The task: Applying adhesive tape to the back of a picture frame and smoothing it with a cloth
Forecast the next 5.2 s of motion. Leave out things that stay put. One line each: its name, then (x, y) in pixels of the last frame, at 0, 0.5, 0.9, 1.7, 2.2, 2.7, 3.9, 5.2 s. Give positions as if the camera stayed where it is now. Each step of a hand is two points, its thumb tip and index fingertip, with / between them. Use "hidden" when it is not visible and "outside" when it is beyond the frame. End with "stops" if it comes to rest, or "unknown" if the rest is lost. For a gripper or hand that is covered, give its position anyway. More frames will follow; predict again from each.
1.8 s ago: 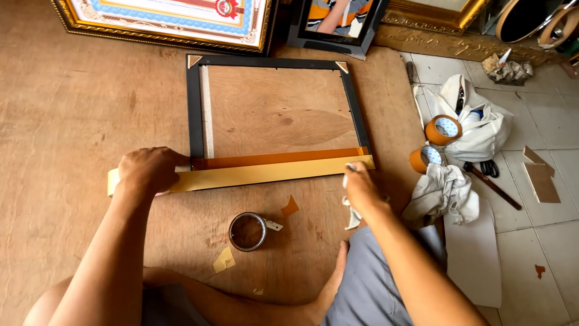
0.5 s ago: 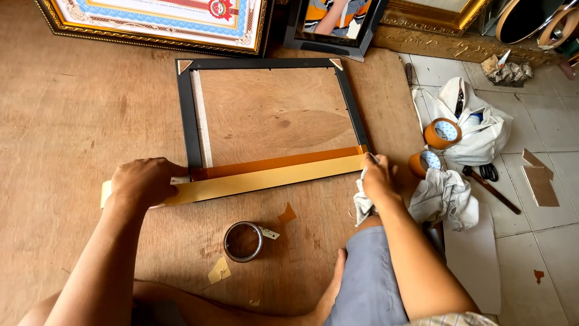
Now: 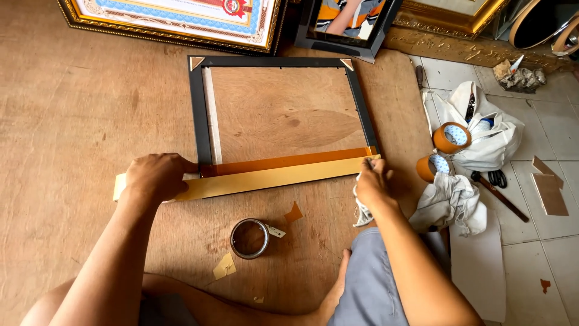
yellowish tan tape roll: (125, 187) (123, 188) (125, 186) (127, 186) (132, 185) stops
small white cloth: (362, 201) (324, 209) (357, 201) (319, 199) (244, 189) (291, 188) (257, 188) (244, 199)
right hand: (358, 175)/(363, 160) (317, 166)/(317, 167) (362, 162)/(365, 154) (322, 190)/(315, 170) (256, 206)/(229, 184) (293, 185)/(287, 172) (216, 187)/(204, 197) (239, 183)/(233, 178)

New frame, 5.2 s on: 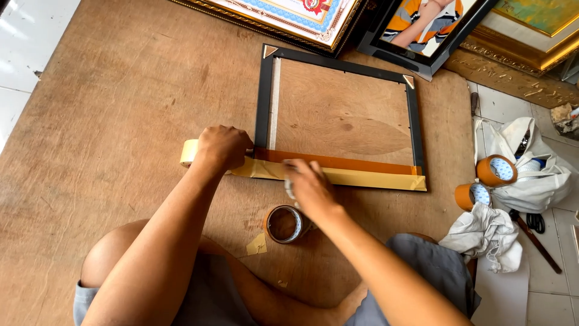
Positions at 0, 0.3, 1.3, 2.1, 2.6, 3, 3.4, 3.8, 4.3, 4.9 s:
small white cloth: (290, 187) (363, 203) (282, 184) (282, 185) (256, 180) (263, 184) (374, 206) (364, 191) (278, 182) (402, 210)
right hand: (290, 171)/(283, 165) (365, 182)/(359, 172) (274, 175)/(275, 166) (273, 177)/(273, 167) (251, 174)/(252, 163) (263, 177)/(255, 170) (379, 191)/(368, 177) (371, 190)/(368, 165) (285, 176)/(270, 165) (416, 195)/(407, 175)

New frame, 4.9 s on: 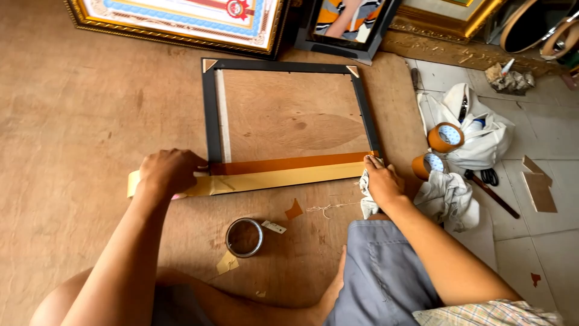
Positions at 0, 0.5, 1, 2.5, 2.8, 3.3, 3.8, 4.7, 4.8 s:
small white cloth: (367, 193) (374, 191) (377, 191) (357, 185) (305, 186) (365, 190) (328, 180) (233, 190) (228, 193)
right hand: (377, 176)/(366, 159) (384, 175)/(383, 156) (389, 175)/(384, 153) (362, 199)/(364, 162) (320, 212)/(300, 179) (375, 186)/(370, 160) (341, 201)/(324, 167) (251, 199)/(214, 194) (246, 195)/(212, 194)

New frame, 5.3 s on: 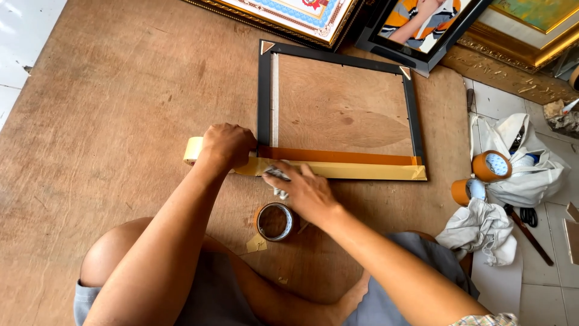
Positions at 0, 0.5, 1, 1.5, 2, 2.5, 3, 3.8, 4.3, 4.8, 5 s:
yellowish tan tape roll: (195, 150) (197, 148) (197, 149) (197, 151) (198, 151) (198, 150) (200, 154) (192, 163) (305, 208) (297, 221) (297, 221)
small white cloth: (279, 181) (385, 190) (385, 190) (385, 190) (385, 190) (385, 190) (385, 190) (385, 190) (385, 190) (357, 198) (345, 214)
small cutter blade: (305, 219) (305, 219) (305, 214) (262, 163) (258, 158) (259, 158) hidden hidden hidden (322, 228) (322, 228)
left hand: (240, 152)/(248, 149) (240, 154)/(250, 147) (237, 152)/(254, 142) (241, 151)/(248, 148) (247, 154)/(246, 150) (252, 157)/(245, 148) (253, 159)/(244, 148) (245, 163)/(234, 142) (301, 215)/(308, 194) (304, 201)/(297, 182) (276, 160)/(262, 143)
right hand: (297, 184)/(264, 179) (308, 212)/(308, 201) (305, 218)/(305, 215) (262, 168)/(265, 175) (259, 160)/(264, 162) (258, 157)/(262, 162) (256, 164)/(259, 168) (296, 184)/(304, 189) (325, 230)/(323, 231) (366, 194)/(362, 189) (367, 178)/(365, 187)

